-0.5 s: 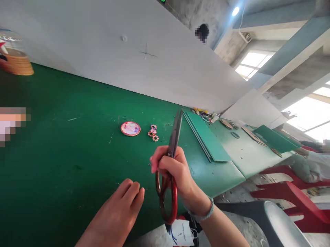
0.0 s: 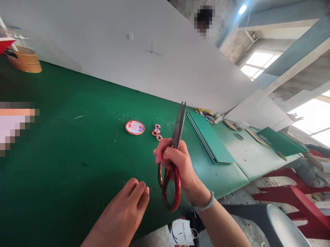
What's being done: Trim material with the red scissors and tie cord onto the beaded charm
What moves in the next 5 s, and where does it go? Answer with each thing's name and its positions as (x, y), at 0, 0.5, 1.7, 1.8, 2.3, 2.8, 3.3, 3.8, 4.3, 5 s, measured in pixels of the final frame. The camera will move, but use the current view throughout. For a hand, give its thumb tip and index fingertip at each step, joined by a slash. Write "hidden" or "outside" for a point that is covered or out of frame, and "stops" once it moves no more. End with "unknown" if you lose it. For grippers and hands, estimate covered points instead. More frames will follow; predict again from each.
red-handled scissors: (174, 154) (158, 165) (182, 161) (187, 160) (188, 159) (182, 156) (162, 160) (159, 160) (177, 148) (165, 159)
left hand: (130, 207)/(148, 194) (131, 206)/(147, 196) (123, 202)/(143, 189) (123, 200)/(145, 188) (128, 191)/(146, 182) (127, 206)/(144, 192) (126, 200)/(144, 185) (128, 200)/(144, 189) (126, 199)/(148, 186) (129, 190)/(149, 187)
right hand: (158, 160)/(155, 166) (151, 166)/(148, 173) (174, 161)/(173, 165) (177, 163)/(176, 167) (176, 163)/(175, 167) (170, 159)/(170, 163) (152, 164)/(150, 171) (151, 163)/(150, 172) (160, 154)/(159, 160) (156, 160)/(154, 166)

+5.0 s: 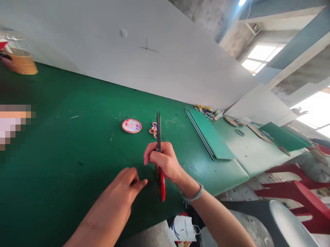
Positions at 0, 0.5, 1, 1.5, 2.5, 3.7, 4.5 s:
red-handled scissors: (159, 156) (190, 148) (205, 145) (163, 156) (186, 149) (174, 151) (164, 155)
left hand: (125, 188)/(146, 185) (118, 195)/(145, 184) (119, 195)/(143, 182) (129, 189)/(145, 182) (125, 193)/(142, 181) (132, 189)/(151, 181) (138, 188)/(150, 185)
right hand: (151, 157)/(148, 163) (181, 148)/(180, 151) (192, 145)/(192, 149) (151, 160)/(149, 166) (177, 150)/(176, 154) (165, 155)/(162, 159) (152, 159)/(150, 165)

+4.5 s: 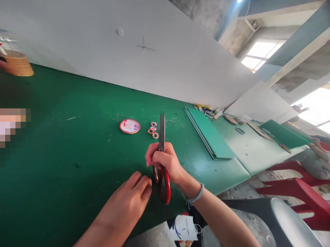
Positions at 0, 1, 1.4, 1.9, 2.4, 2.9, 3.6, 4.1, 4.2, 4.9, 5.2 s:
red-handled scissors: (162, 155) (168, 153) (167, 157) (174, 146) (178, 153) (168, 152) (166, 155) (170, 153) (170, 154) (160, 158) (157, 162)
left hand: (136, 189)/(149, 186) (137, 193)/(151, 184) (137, 190)/(148, 189) (135, 191)/(145, 191) (136, 191)/(145, 192) (139, 188)/(147, 189) (136, 191)/(146, 191) (133, 198)/(147, 191) (132, 196)/(145, 192) (132, 199)/(147, 192) (128, 201)/(146, 190)
right hand: (150, 160)/(148, 166) (158, 157)/(155, 162) (155, 161)/(152, 168) (159, 154)/(157, 161) (162, 160)/(160, 166) (154, 159)/(151, 166) (155, 158)/(153, 163) (160, 156)/(158, 161) (160, 156)/(158, 161) (148, 162)/(145, 170) (146, 166)/(142, 174)

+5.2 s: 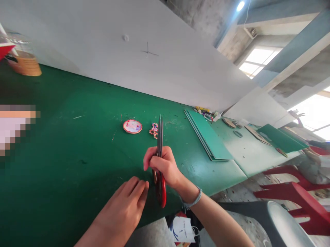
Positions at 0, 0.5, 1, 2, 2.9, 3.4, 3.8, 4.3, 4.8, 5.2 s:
red-handled scissors: (159, 159) (157, 159) (177, 152) (159, 158) (152, 159) (148, 159) (148, 160) (153, 160) (174, 158) (185, 159)
left hand: (131, 196)/(147, 187) (135, 197)/(150, 190) (128, 200)/(145, 189) (126, 206)/(142, 195) (126, 206)/(141, 196) (127, 200)/(142, 196) (127, 201)/(142, 195) (126, 199)/(142, 195) (123, 210)/(141, 195) unknown
right hand: (149, 163)/(146, 170) (147, 162)/(143, 169) (161, 157)/(159, 163) (148, 162)/(144, 169) (142, 164)/(138, 169) (138, 164)/(134, 170) (140, 163)/(137, 169) (143, 164)/(139, 170) (165, 161)/(162, 165) (177, 161)/(175, 165)

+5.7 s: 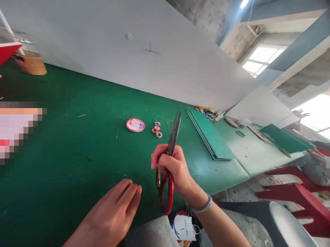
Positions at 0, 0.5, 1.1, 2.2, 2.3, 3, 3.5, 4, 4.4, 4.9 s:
red-handled scissors: (169, 158) (186, 152) (187, 147) (174, 162) (172, 165) (179, 146) (167, 162) (166, 160) (170, 162) (169, 153)
left hand: (120, 203)/(138, 191) (112, 196)/(134, 181) (136, 193)/(150, 180) (130, 202)/(148, 190) (129, 200)/(147, 191) (127, 188)/(142, 183) (130, 188)/(146, 186) (129, 194)/(147, 188) (130, 199)/(149, 185) (128, 201)/(150, 189)
right hand: (158, 162)/(154, 167) (178, 154)/(177, 157) (174, 151)/(172, 156) (165, 165)/(162, 170) (161, 167)/(158, 173) (165, 151)/(163, 157) (155, 167)/(152, 174) (157, 162)/(155, 169) (157, 165)/(155, 173) (160, 156)/(158, 160)

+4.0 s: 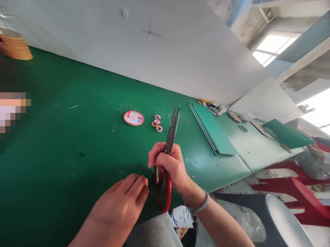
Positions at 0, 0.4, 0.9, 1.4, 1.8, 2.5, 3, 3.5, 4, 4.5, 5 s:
red-handled scissors: (167, 157) (171, 159) (171, 149) (170, 158) (181, 161) (194, 148) (172, 155) (179, 146) (166, 153) (168, 158) (183, 156)
left hand: (127, 191)/(147, 184) (127, 197)/(148, 182) (125, 199)/(149, 185) (122, 192)/(138, 182) (127, 185)/(138, 189) (123, 186)/(140, 178) (126, 187)/(144, 178) (127, 187)/(142, 188) (123, 188)/(143, 183) (123, 187)/(142, 182) (120, 193)/(139, 178)
right hand: (157, 159)/(155, 167) (157, 162)/(154, 171) (161, 153)/(158, 158) (158, 161)/(154, 167) (168, 165)/(165, 170) (177, 153)/(177, 158) (159, 161)/(158, 169) (164, 150)/(163, 155) (155, 156)/(153, 163) (154, 160)/(151, 166) (172, 158)/(168, 164)

